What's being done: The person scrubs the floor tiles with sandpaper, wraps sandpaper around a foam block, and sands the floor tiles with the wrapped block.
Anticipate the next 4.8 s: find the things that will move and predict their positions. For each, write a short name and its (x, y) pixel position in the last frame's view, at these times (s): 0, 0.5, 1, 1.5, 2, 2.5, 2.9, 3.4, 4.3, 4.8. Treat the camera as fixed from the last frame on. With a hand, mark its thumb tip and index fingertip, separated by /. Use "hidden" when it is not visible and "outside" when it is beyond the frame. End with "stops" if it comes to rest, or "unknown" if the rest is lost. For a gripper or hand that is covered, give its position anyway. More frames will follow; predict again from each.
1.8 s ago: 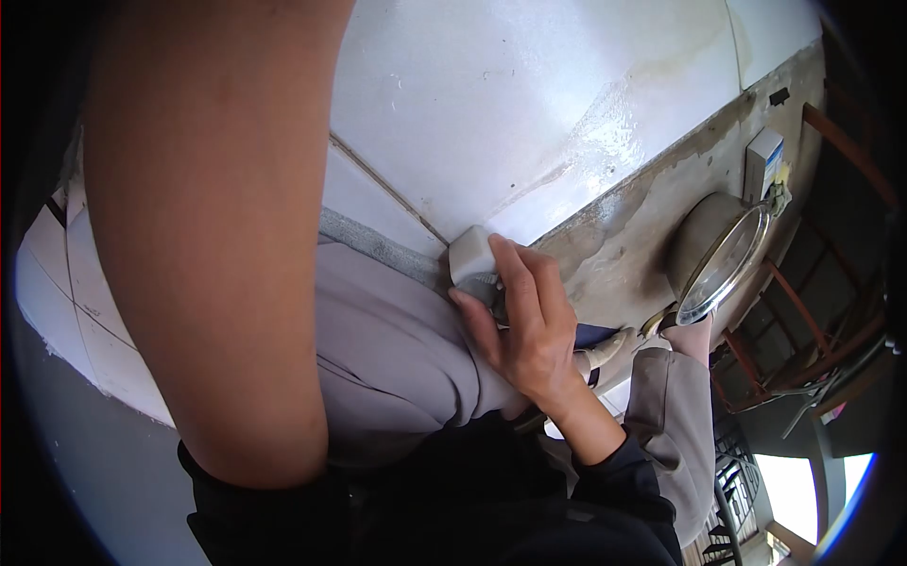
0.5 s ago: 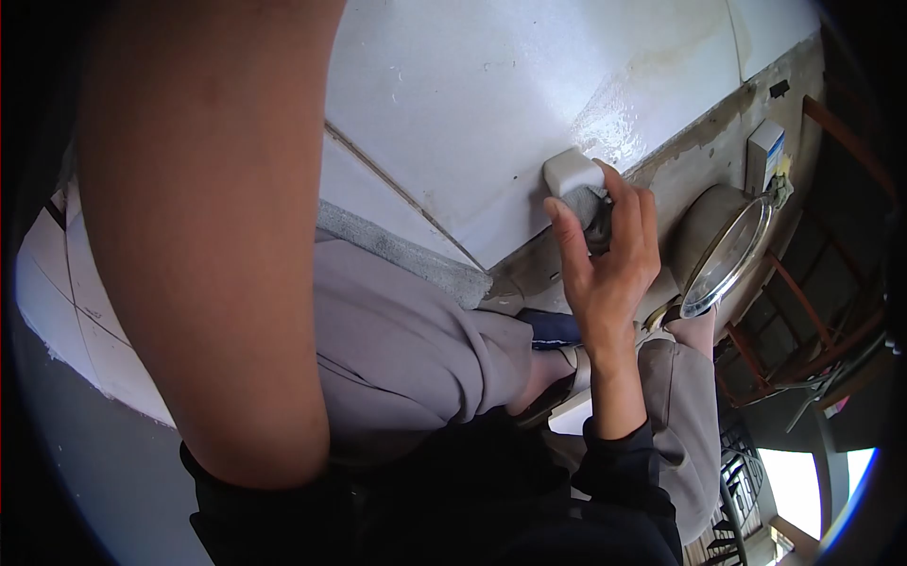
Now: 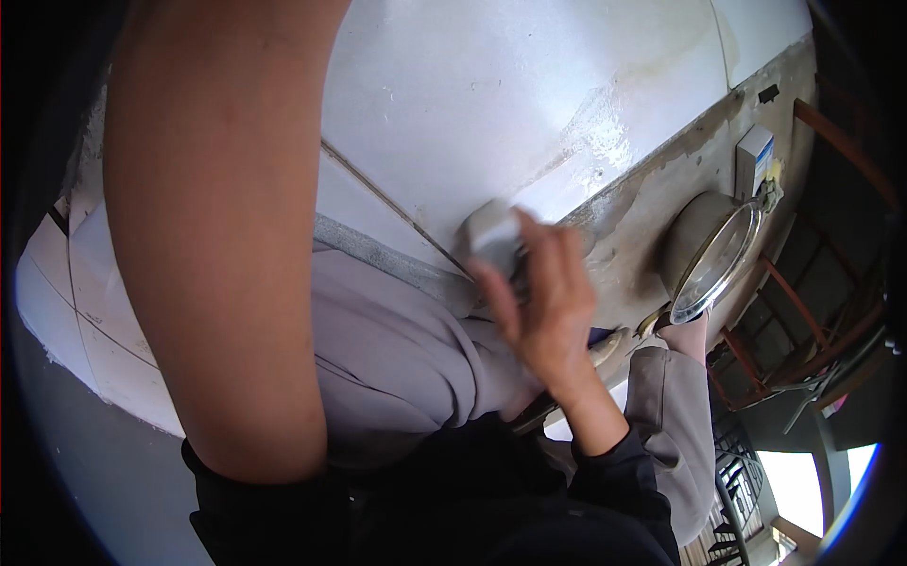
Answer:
white foam block wrapped in gray sandpaper: (495, 241) (494, 248) (596, 177) (628, 167) (572, 191) (676, 113) (700, 98) (680, 99) (646, 118) (696, 79)
right hand: (491, 253)/(531, 202) (492, 261)/(528, 207) (557, 204)/(600, 165) (594, 181)/(633, 154) (571, 195)/(612, 155) (655, 125)/(689, 107) (675, 107)/(706, 94) (658, 117)/(690, 96) (643, 119)/(676, 121) (676, 84)/(707, 95)

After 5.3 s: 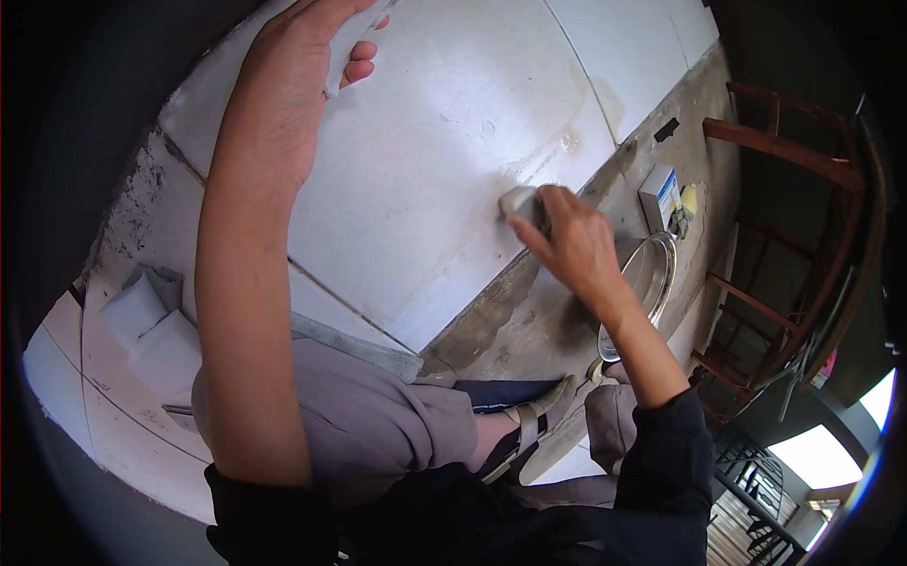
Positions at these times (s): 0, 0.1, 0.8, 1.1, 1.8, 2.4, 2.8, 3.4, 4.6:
white foam block wrapped in gray sandpaper: (523, 208) (522, 215) (486, 256) (502, 232) (582, 151) (561, 165) (573, 151) (601, 112) (575, 155)
white foam sponge piece: (351, 35) (354, 40) (354, 44) (353, 49) (368, 25) (374, 12) stops
left hand: outside outside outside outside outside/(386, 4) stops
right hand: (516, 220)/(548, 208) (517, 219)/(549, 207) (488, 261)/(520, 246) (486, 255)/(520, 245) (560, 155)/(592, 161) (560, 159)/(587, 148) (573, 145)/(594, 131) (588, 114)/(610, 111) (577, 147)/(599, 137)

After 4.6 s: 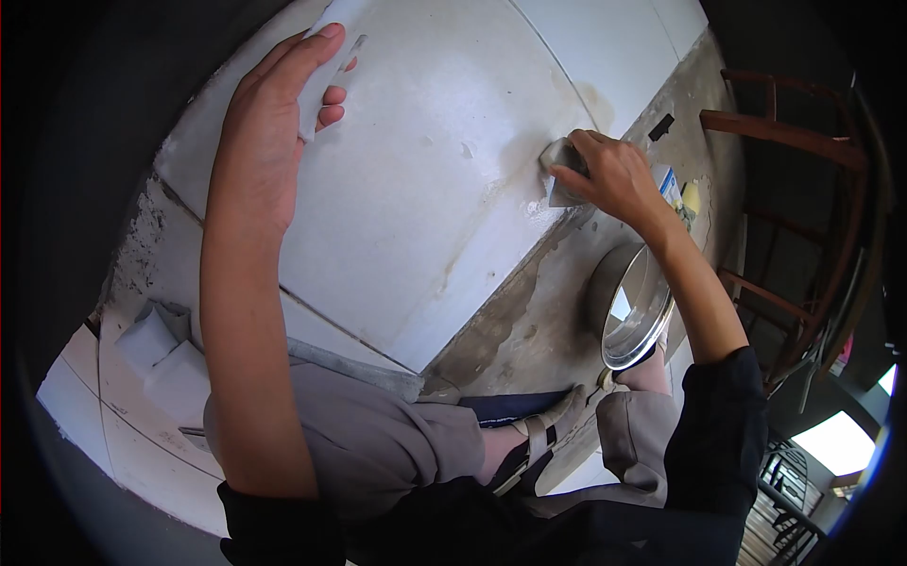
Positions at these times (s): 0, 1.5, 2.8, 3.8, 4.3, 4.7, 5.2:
white foam block wrapped in gray sandpaper: (563, 166) (580, 140) (577, 148) (582, 154) (543, 190) (528, 220) (545, 194)
right hand: (563, 158)/(586, 144) (569, 133)/(596, 131) (563, 153)/(592, 149) (565, 151)/(596, 152) (535, 187)/(566, 175) (529, 210)/(557, 194) (534, 192)/(566, 184)

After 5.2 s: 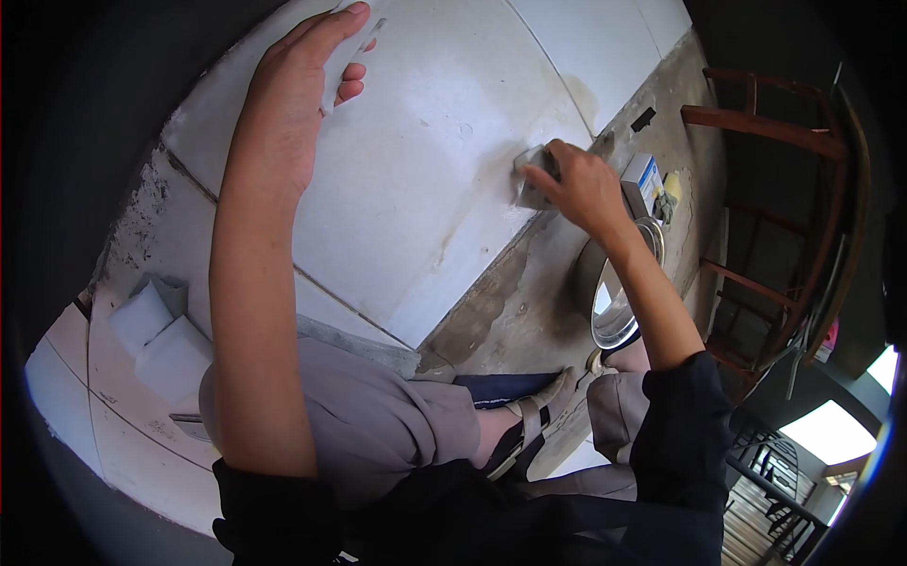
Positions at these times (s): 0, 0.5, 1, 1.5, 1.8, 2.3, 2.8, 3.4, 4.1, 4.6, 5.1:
white foam block wrapped in gray sandpaper: (536, 174) (534, 192) (514, 218) (554, 180) (537, 199) (585, 315) (622, 371) (650, 452) (673, 496) (669, 486) (671, 497)
white foam sponge piece: (351, 41) (352, 38) (357, 39) (361, 41) (367, 38) (370, 59) (347, 134) stops
left hand: (367, 6)/(364, 19) (371, 3)/(365, 18) (367, 7)/(368, 17) (371, 10)/(373, 21) (380, 8)/(380, 24) (377, 74)/(337, 33) (593, 339)/(567, 245) (646, 488)/(643, 430) (656, 514)/(679, 484) (665, 506)/(673, 475) (682, 510)/(688, 495)
right hand: (526, 171)/(555, 165) (518, 201)/(547, 188) (512, 210)/(541, 200) (536, 185)/(564, 182) (527, 200)/(555, 198) (620, 312)/(582, 280) (660, 368)/(634, 331) (672, 444)/(684, 403) (670, 518)/(687, 461) (691, 481)/(684, 451) (692, 476)/(685, 465)

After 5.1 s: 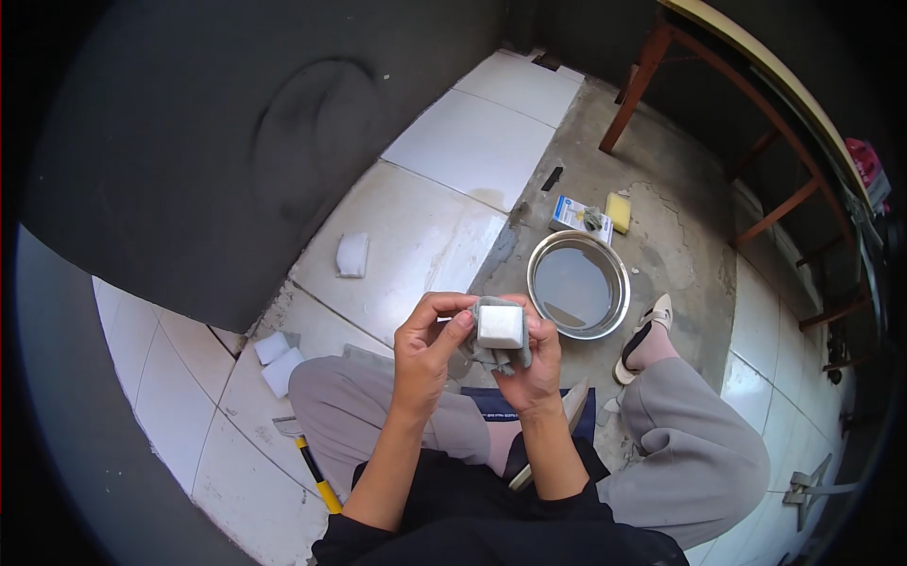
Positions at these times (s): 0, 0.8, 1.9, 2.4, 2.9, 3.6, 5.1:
white foam block wrapped in gray sandpaper: (499, 331) (498, 319) (477, 311) (500, 310) (532, 301) (583, 292) (457, 223)
left hand: (468, 312)/(471, 301) (491, 332)/(470, 304) (478, 325)/(464, 291) (506, 341)/(481, 294) (522, 359)/(522, 330) (415, 265)/(410, 257) (382, 221)/(381, 221)
right hand: (534, 317)/(497, 302) (529, 307)/(512, 291) (489, 327)/(490, 283) (520, 312)/(508, 288) (549, 308)/(523, 291) (579, 290)/(587, 280) (461, 232)/(457, 211)

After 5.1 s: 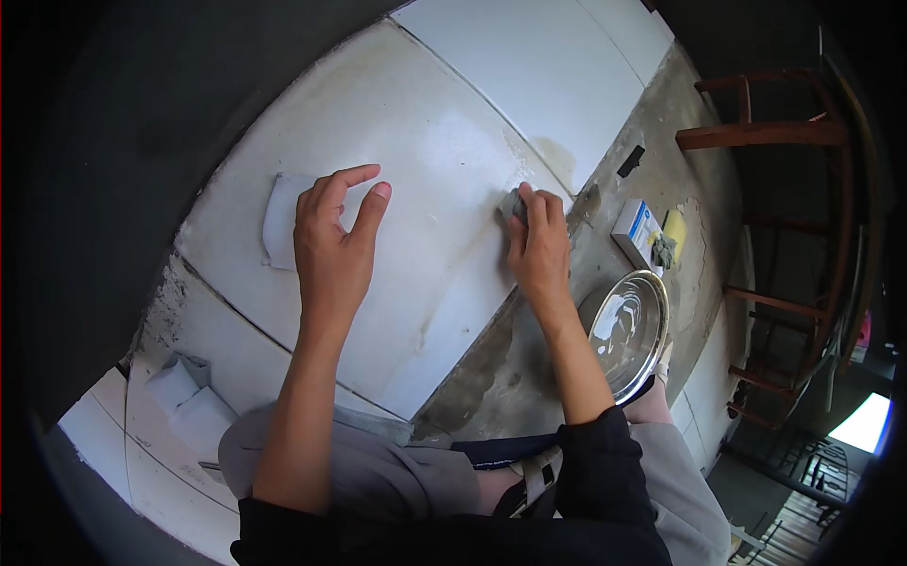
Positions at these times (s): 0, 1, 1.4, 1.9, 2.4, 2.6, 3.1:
white foam block wrapped in gray sandpaper: (516, 207) (522, 183) (532, 156) (524, 160) (504, 188) (521, 155) (523, 132)
left hand: (384, 188)/(376, 176) (345, 176)/(341, 169) (343, 179)/(339, 171) unknown
right hand: (515, 223)/(525, 188) (519, 189)/(533, 162) (526, 171)/(539, 147) (514, 177)/(528, 151) (501, 195)/(516, 166) (515, 164)/(529, 138) (517, 138)/(532, 118)

